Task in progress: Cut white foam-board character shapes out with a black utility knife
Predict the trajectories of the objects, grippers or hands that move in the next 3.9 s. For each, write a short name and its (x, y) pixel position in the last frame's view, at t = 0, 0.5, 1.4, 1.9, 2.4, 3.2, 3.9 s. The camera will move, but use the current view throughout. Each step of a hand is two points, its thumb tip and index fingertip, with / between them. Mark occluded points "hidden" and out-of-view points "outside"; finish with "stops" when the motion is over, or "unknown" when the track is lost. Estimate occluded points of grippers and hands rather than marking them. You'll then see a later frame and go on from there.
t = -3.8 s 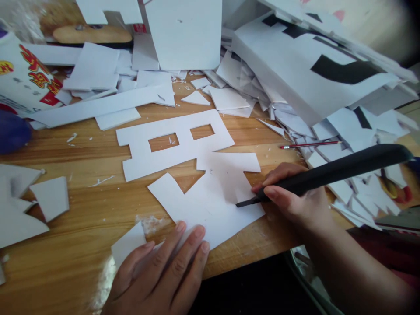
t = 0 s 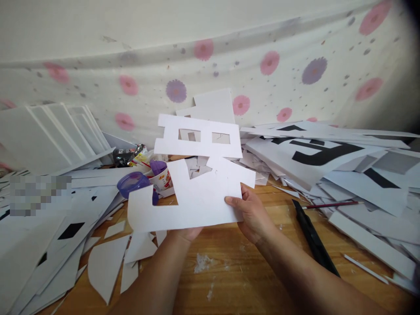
white foam-board character cutout: (200, 182) (212, 170) (202, 166) (211, 161) (218, 162) (213, 174) (213, 171)
right hand: (226, 199)/(227, 187) (227, 196)/(228, 184) (217, 218)/(226, 223) (214, 185)/(212, 189) (220, 187)/(217, 188) (232, 190)/(225, 184) (250, 181)/(254, 179)

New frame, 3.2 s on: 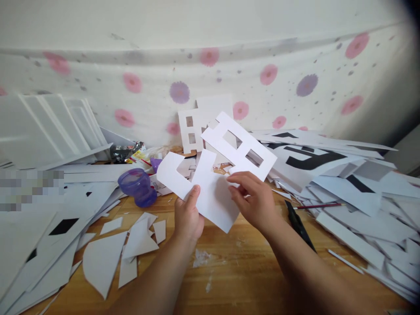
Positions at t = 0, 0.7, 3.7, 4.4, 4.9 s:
black utility knife: (299, 227) (299, 227) (318, 234) (266, 241) (261, 242)
white foam-board character cutout: (215, 173) (215, 170) (233, 228) stops
left hand: (200, 184)/(196, 177) (190, 180)/(187, 174) unknown
right hand: (234, 188)/(228, 182) (250, 180)/(253, 179) (309, 235)/(301, 220) (249, 243)/(252, 235) (247, 244)/(249, 236)

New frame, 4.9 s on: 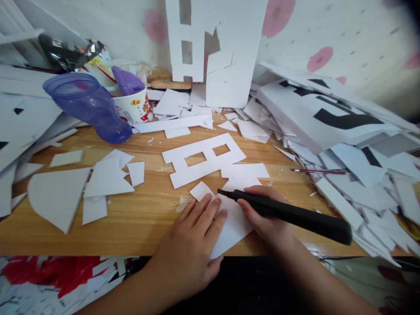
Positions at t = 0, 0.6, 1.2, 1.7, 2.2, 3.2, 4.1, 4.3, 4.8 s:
black utility knife: (287, 213) (289, 224) (288, 220) (289, 234) (299, 239) (327, 252) (363, 239) (327, 224) (326, 207)
white foam-board character cutout: (223, 180) (223, 180) (223, 180) (223, 180) (223, 180) (223, 180) (223, 180) (223, 180) (234, 183)
left hand: (216, 251)/(227, 213) (213, 249)/(226, 213) (214, 249)/(227, 212) (221, 252)/(227, 212) (221, 251)/(229, 212) (216, 248)/(230, 212) (214, 251)/(223, 210) (207, 246)/(216, 212) (208, 254)/(217, 244)
right hand: (240, 199)/(243, 192) (240, 208)/(241, 203) (239, 206)/(235, 197) (243, 213)/(238, 203) (250, 217)/(247, 208) (266, 228)/(261, 218) (306, 207)/(311, 187) (316, 202)/(295, 189) (293, 236)/(290, 241)

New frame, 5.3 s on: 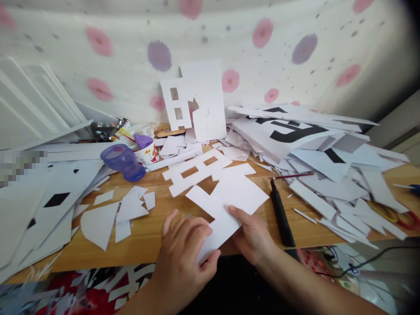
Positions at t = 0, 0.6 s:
white foam-board character cutout: (217, 186) (196, 152)
left hand: (208, 245)/(211, 238) (185, 190)/(196, 169)
right hand: (229, 205)/(231, 195) (221, 171)/(219, 161)

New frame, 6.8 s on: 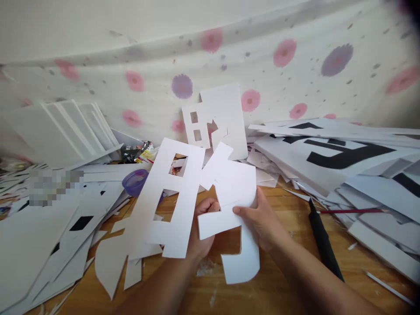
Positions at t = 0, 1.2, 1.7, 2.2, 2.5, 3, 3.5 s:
white foam-board character cutout: (205, 192) (208, 195) (209, 194) (207, 195) (205, 194) (205, 190) (209, 172)
right hand: (234, 205)/(243, 183) (239, 211)/(240, 187) (239, 210)/(243, 184) (237, 212)/(241, 189) (239, 211)/(242, 189) (236, 207)/(242, 182) (237, 197)/(244, 183)

